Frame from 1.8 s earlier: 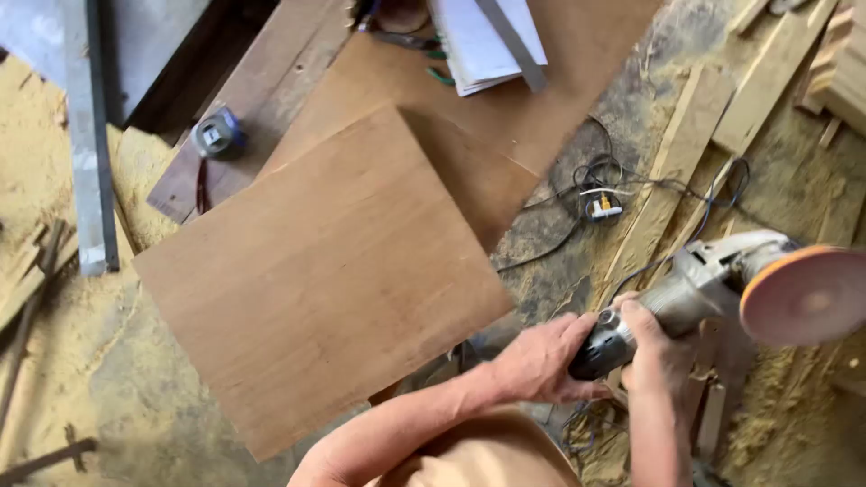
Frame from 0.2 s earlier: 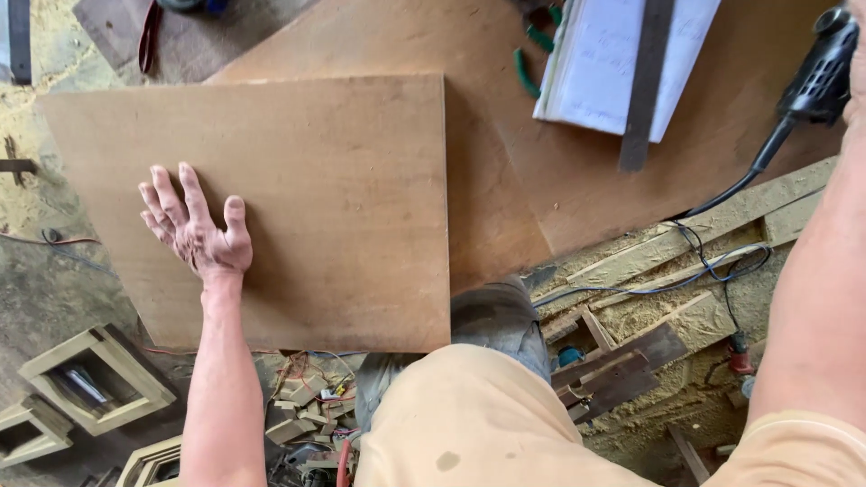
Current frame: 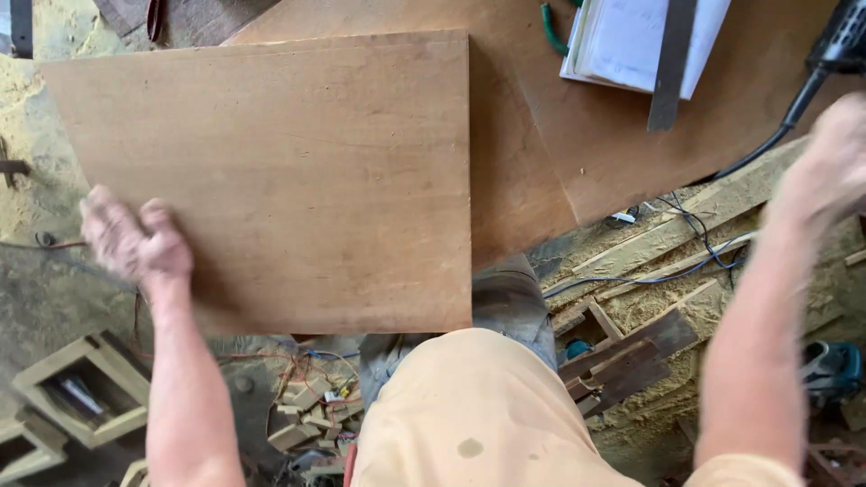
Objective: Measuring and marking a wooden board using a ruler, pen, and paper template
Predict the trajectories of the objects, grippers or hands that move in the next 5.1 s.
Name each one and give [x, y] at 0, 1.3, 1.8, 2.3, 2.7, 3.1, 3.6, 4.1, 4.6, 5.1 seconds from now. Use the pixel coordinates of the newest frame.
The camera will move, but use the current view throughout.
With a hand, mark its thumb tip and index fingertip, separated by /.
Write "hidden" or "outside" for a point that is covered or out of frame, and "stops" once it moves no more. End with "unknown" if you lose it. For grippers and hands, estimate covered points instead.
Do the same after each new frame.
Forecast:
rectangular wooden board: [284, 187] [343, 215] [335, 210] stops
metal try square ruler: [677, 41] [677, 41] [677, 41] outside outside [519, 230] [293, 367] [297, 401] [250, 332] [166, 304]
blue and white pen: hidden outside outside outside [517, 7] [508, 250] [357, 354] [395, 359] [644, 311] [498, 370]
left hand: [146, 206]/[95, 191] [162, 251]/[150, 247] outside outside outside [448, 269]/[449, 268] [255, 327]/[286, 315] [269, 328]/[269, 316] [200, 366]/[203, 363] [126, 314]/[124, 303]
right hand: [848, 112]/[827, 115] [474, 340]/[492, 359] [649, 40]/[666, 37] [646, 33]/[669, 30] [732, 59]/[747, 43] [510, 282]/[507, 295] [361, 382]/[369, 387] [391, 386]/[393, 390] [597, 302]/[610, 292] [497, 360]/[505, 347]

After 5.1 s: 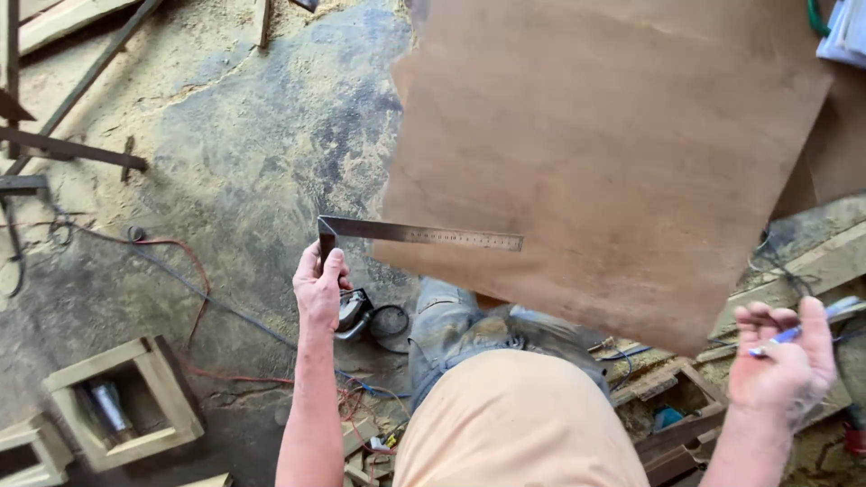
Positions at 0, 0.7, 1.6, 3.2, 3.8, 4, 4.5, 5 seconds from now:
rectangular wooden board: [589, 169] [589, 169] [587, 176] outside outside outside [518, 202] [589, 224]
metal try square ruler: [413, 234] [431, 192] [415, 239] outside outside outside [339, 164] [346, 129]
blue and white pen: [805, 326] [568, 200] [702, 319] hidden outside outside [683, 369] [681, 364]
left hand: [341, 253]/[337, 244] [374, 231]/[373, 230] [341, 230]/[338, 237] outside outside outside [283, 191]/[271, 185] [290, 162]/[296, 177]
right hand: [788, 322]/[803, 305] [550, 208]/[555, 203] [677, 303]/[689, 317] outside outside outside [649, 343]/[668, 362] [667, 326]/[673, 344]

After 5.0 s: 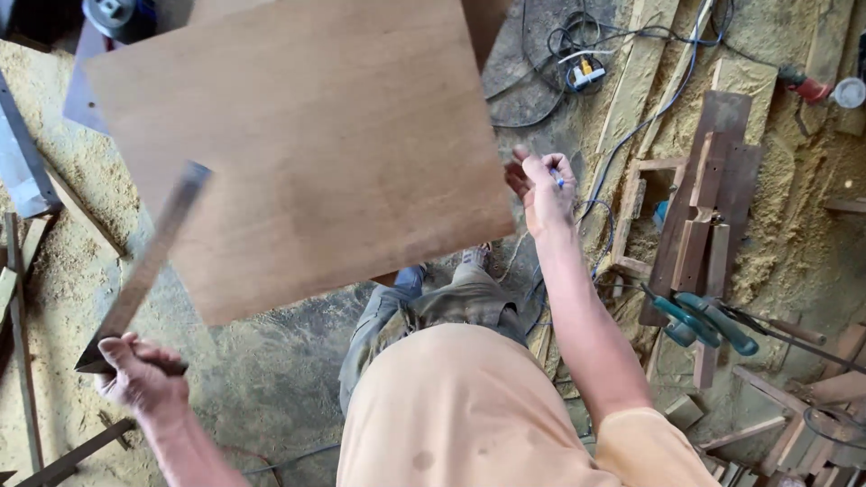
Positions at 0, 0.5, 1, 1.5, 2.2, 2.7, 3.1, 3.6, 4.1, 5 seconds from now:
metal try square ruler: [146, 271] [405, 263] [406, 258] [413, 251] [407, 254] [406, 254] [406, 255] [406, 255] [305, 235] [456, 167]
blue and white pen: [556, 177] [601, 218] [569, 226] [573, 221] [524, 211] [521, 215] [522, 215] [521, 213] [573, 170] [529, 222]
left hand: [119, 337]/[147, 341] [355, 286]/[342, 300] [361, 279]/[334, 300] [369, 270]/[334, 295] [371, 271]/[336, 297] [371, 271]/[338, 296] [371, 272]/[339, 295] [372, 271]/[340, 296] [330, 309]/[312, 323] [460, 267]/[470, 236]
right hand: [522, 162]/[538, 169] [582, 206]/[571, 208] [541, 207]/[526, 202] [545, 198]/[531, 202] [500, 212]/[499, 215] [500, 213]/[497, 219] [500, 213]/[496, 220] [498, 212]/[495, 220] [547, 164]/[542, 159] [492, 234]/[521, 218]

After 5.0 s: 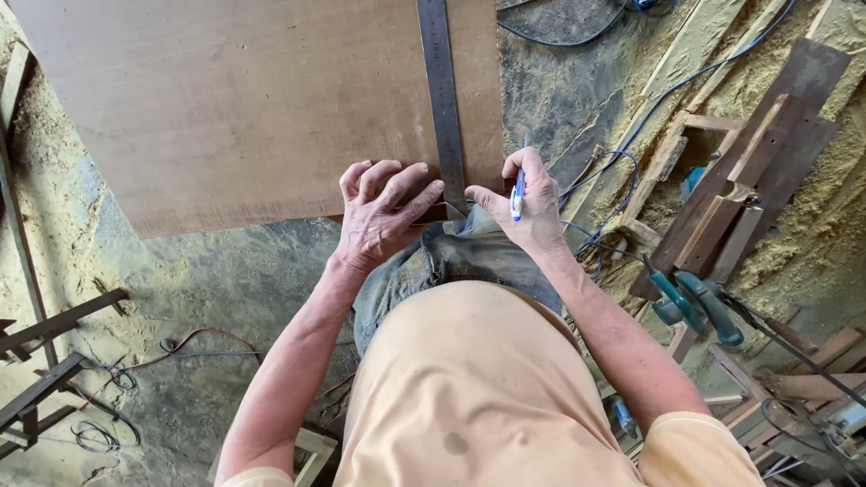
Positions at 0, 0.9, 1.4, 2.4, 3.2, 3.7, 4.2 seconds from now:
metal try square ruler: [442, 95] [441, 89] [441, 83] outside outside outside outside
blue and white pen: [520, 183] [494, 197] [492, 215] [556, 35] outside outside outside
left hand: [428, 220]/[441, 188] [423, 215]/[443, 187] [424, 213]/[445, 186] outside outside outside outside
right hand: [473, 188]/[511, 175] [470, 178]/[466, 167] [474, 204]/[468, 201] [514, 23]/[543, 21] outside outside outside

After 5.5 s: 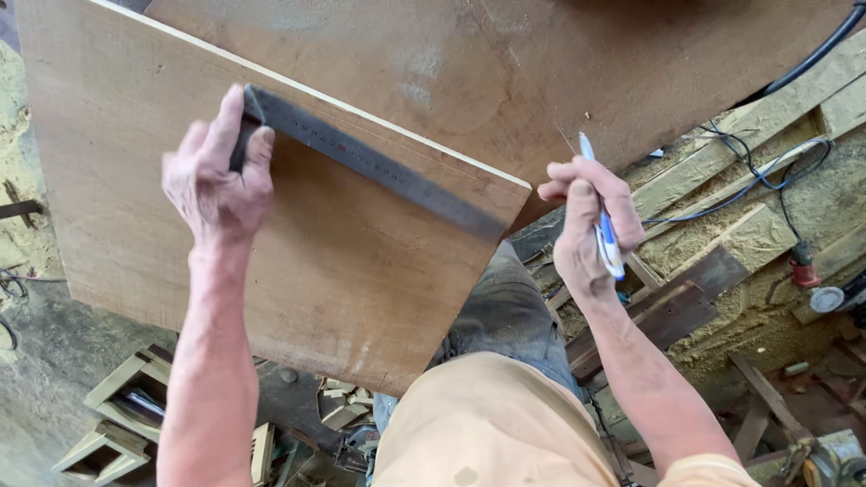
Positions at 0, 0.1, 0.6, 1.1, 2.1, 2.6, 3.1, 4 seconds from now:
rectangular wooden board: [264, 203] [264, 203] [264, 203] [264, 203] [264, 203] [264, 203] [264, 203] [308, 211]
metal try square ruler: [368, 162] [359, 147] [465, 200] [447, 237] [444, 239] [446, 239] outside outside
blue and white pen: [602, 210] [599, 223] [589, 278] [543, 237] [518, 232] [527, 218] [601, 153] [596, 85]
left hand: [266, 124]/[239, 86] [278, 78]/[263, 36] [433, 113]/[491, 89] [464, 152]/[494, 142] [481, 181]/[491, 142] [477, 186]/[488, 142] outside [216, 285]/[210, 290]
right hand: [575, 180]/[560, 169] [579, 196]/[568, 178] [569, 257]/[566, 231] [522, 206]/[519, 194] [501, 204]/[503, 186] [497, 199]/[494, 199] [591, 170]/[594, 115] [456, 278]/[463, 284]

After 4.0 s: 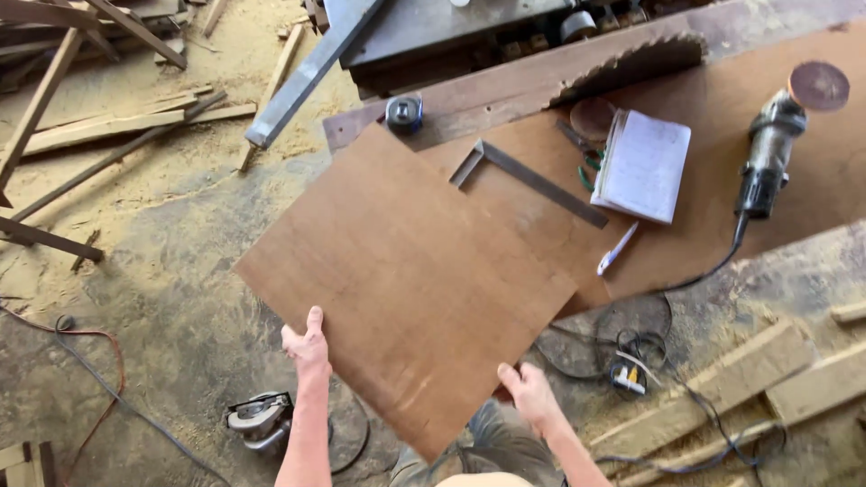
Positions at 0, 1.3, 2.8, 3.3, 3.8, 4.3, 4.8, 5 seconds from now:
rectangular wooden board: [406, 287] [378, 213] [404, 273] stops
curved tan paper template: hidden outside [498, 348] [513, 331] [520, 339] [496, 369] [494, 363] [484, 374]
left hand: [317, 309]/[300, 317] [454, 162]/[437, 160] [462, 396]/[474, 362] [462, 396]/[474, 371] [463, 406]/[476, 380] [457, 402]/[470, 373] [457, 401]/[460, 374] [441, 415]/[445, 388]
right hand: [503, 362]/[503, 376] outside [500, 332]/[504, 304] [527, 280]/[547, 253] [549, 284]/[564, 266] [528, 365]/[509, 339] [525, 341]/[522, 309] [527, 333]/[516, 310]

